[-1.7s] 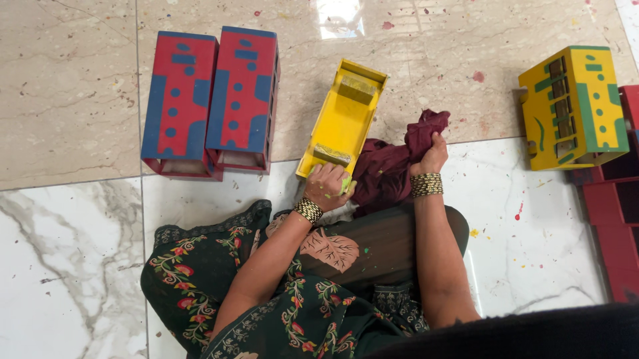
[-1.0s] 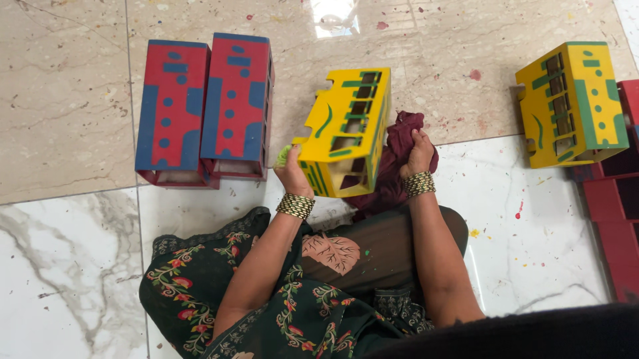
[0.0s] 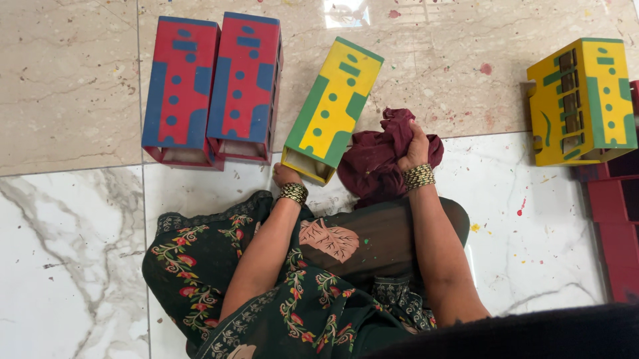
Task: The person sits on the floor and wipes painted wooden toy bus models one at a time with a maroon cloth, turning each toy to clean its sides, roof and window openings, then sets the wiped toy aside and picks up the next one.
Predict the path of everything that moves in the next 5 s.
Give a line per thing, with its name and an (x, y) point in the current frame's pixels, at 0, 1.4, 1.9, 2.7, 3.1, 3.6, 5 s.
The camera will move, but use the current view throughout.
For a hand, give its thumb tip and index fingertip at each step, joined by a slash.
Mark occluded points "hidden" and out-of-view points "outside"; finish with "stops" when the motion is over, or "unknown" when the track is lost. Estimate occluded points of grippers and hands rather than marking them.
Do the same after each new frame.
yellow and green wooden toy bus: (332, 110) (345, 104) (342, 97) (333, 102) (336, 99) (337, 108) (338, 108)
maroon cloth: (379, 162) (381, 155) (403, 161) (389, 159) (398, 161) (387, 159) (395, 158)
left hand: (271, 156)/(284, 157) (313, 142)/(311, 125) (320, 140)/(311, 125) (325, 146)/(304, 127) (325, 125)/(293, 96) (332, 127)/(317, 96) (337, 126)/(308, 98)
right hand: (412, 115)/(405, 111) (365, 85)/(372, 76) (347, 152)/(337, 133) (341, 80)/(343, 54) (341, 153)/(335, 130) (341, 72)/(347, 43) (368, 44)/(360, 25)

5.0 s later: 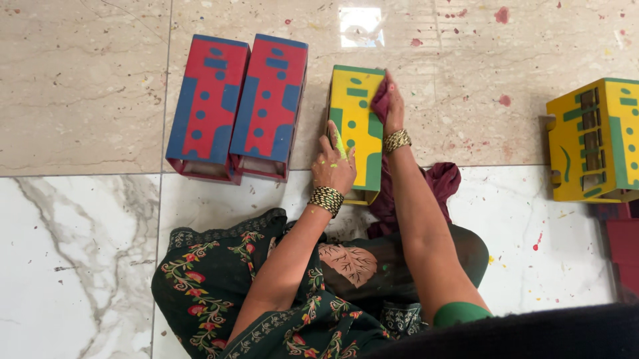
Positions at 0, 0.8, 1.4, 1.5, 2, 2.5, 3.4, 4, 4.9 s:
maroon cloth: (409, 184) (413, 193) (418, 186) (416, 185) (390, 165) (416, 186) (419, 189) (408, 178) (371, 140)
left hand: (353, 149)/(327, 120) (351, 144)/(323, 116) (352, 134)/(327, 118) (350, 135)/(326, 117) (353, 134)/(330, 125) (326, 123)/(317, 115) (348, 133)/(331, 128) (347, 130)/(327, 126) (345, 136)/(329, 130)
right hand: (390, 72)/(383, 53) (373, 175)/(378, 171) (364, 176)/(370, 153) (357, 159)/(361, 136) (349, 72)/(359, 75) (347, 173)/(358, 166) (364, 121)/(373, 122) (379, 184)/(394, 140) (381, 146)/(384, 112)

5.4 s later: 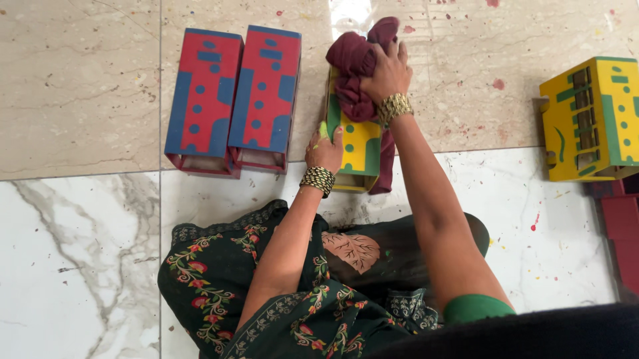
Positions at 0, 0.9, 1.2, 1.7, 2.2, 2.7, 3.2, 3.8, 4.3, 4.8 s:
yellow and green wooden toy bus: (354, 128) (353, 116) (355, 100) (353, 124) (355, 107) (354, 120) (353, 119) (354, 120) (342, 115) (324, 113)
maroon cloth: (359, 75) (401, 179) (351, 165) (374, 126) (377, 150) (382, 155) (387, 171) (386, 160) (385, 189) (389, 173)
left hand: (342, 123)/(323, 117) (334, 117)/(321, 115) (344, 138)/(335, 113) (337, 123)/(322, 121) (333, 131)/(331, 124) (335, 126)/(325, 128) (334, 127)/(323, 127) (335, 126)/(324, 127) (326, 122)/(309, 123) (305, 118)/(294, 121)
right hand: (365, 79)/(372, 40) (424, 166)/(427, 157) (366, 145)/(360, 128) (359, 82)/(356, 56) (338, 163)/(334, 128) (344, 59)/(359, 32) (366, 140)/(383, 110) (377, 70)/(385, 41) (350, 133)/(350, 123) (354, 125)/(353, 112)

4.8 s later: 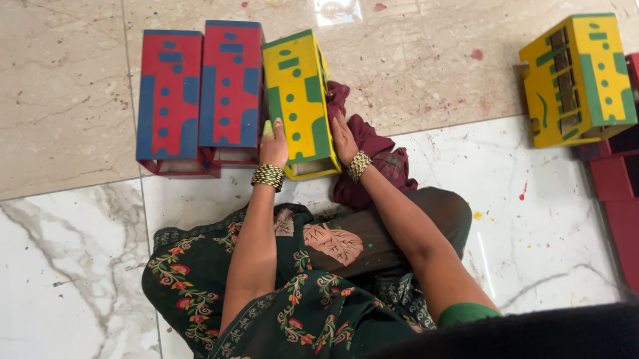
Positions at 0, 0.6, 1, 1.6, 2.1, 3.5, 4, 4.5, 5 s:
yellow and green wooden toy bus: (299, 103) (297, 104) (298, 100) (297, 102) (291, 101) (297, 104) (311, 108) (308, 104) (329, 91)
maroon cloth: (371, 158) (370, 156) (370, 157) (370, 153) (360, 147) (365, 161) (372, 167) (377, 170) (357, 180)
left hand: (278, 110)/(270, 114) (284, 120)/(268, 110) (333, 139)/(273, 111) (319, 138)/(267, 111) (316, 138)/(267, 108) (317, 141)/(277, 107) (325, 145)/(289, 107) (323, 135)/(282, 106) (353, 128)/(312, 85)
right hand: (330, 112)/(330, 99) (326, 121)/(330, 104) (333, 123)/(329, 102) (328, 117)/(332, 94) (320, 130)/(316, 103) (333, 74)/(339, 62) (346, 102)/(352, 97) (344, 135)/(348, 128) (332, 179)/(327, 180)

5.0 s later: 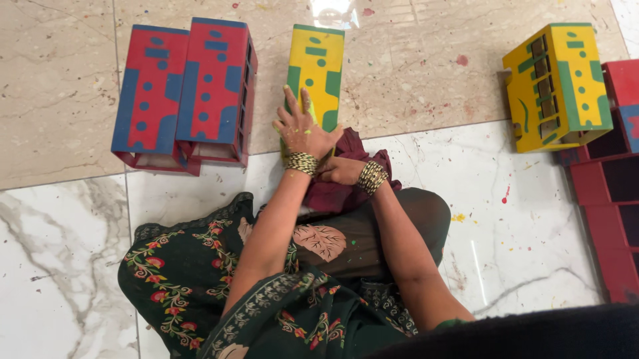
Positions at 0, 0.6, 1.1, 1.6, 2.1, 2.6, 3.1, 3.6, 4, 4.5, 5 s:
yellow and green wooden toy bus: (313, 90) (318, 78) (317, 81) (317, 81) (317, 81) (317, 81) (311, 68) (330, 74) stops
maroon cloth: (344, 179) (338, 171) (338, 178) (318, 183) (318, 154) (317, 153) (308, 173) (308, 173) (326, 173) (300, 181) (275, 145)
red and blue wooden toy bus: (217, 89) (217, 89) (216, 93) (242, 104) (242, 98) (247, 109) (245, 107) (243, 105) (248, 108) (250, 110) (254, 106)
left hand: (340, 128)/(299, 85) (274, 127)/(241, 105) (206, 120)/(227, 113) (203, 151)/(238, 128) (212, 135)/(233, 115) (212, 149)/(232, 131) (204, 149)/(225, 131) (204, 147)/(230, 126) (212, 152)/(238, 131) (215, 156)/(230, 142) (226, 154)/(240, 140)
right hand: (320, 178)/(315, 179) (313, 142)/(308, 134) (316, 163)/(302, 159) (317, 164)/(301, 160) (247, 164)/(237, 135) (238, 118)/(239, 87) (298, 134)/(289, 101) (351, 108)/(335, 84) (313, 171)/(311, 155) (300, 175)/(307, 168) (237, 165)/(222, 138)

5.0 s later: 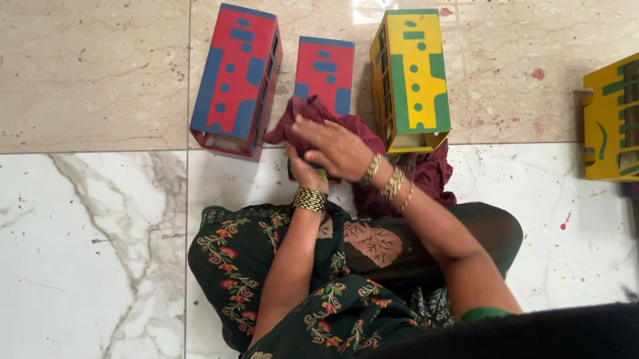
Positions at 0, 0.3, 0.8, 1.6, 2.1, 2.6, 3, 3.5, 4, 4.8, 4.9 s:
maroon cloth: (354, 145) (348, 121) (332, 113) (359, 127) (378, 155) (335, 93) (335, 103) (339, 118) (384, 146) (378, 151) (378, 152)
red and blue wooden toy bus: (323, 98) (322, 111) (318, 107) (321, 108) (295, 103) (324, 118) (325, 116) (324, 112) (319, 110) stops
left hand: (285, 143)/(298, 129) (286, 145)/(297, 148) (281, 146)/(297, 140) (285, 144)/(300, 144) (297, 140)/(309, 128) (290, 139)/(310, 130) (286, 138)/(300, 128) (292, 129)/(312, 119) (293, 136)/(311, 119) stops
right hand: (306, 159)/(294, 129) (300, 91)/(288, 75) (307, 131)/(296, 107) (355, 49)/(360, 39) (328, 140)/(333, 117) (316, 84)/(316, 53) (322, 99)/(323, 70) (324, 109)/(332, 96) (357, 110)/(347, 84) (359, 59)/(371, 44) (359, 76)/(370, 54)

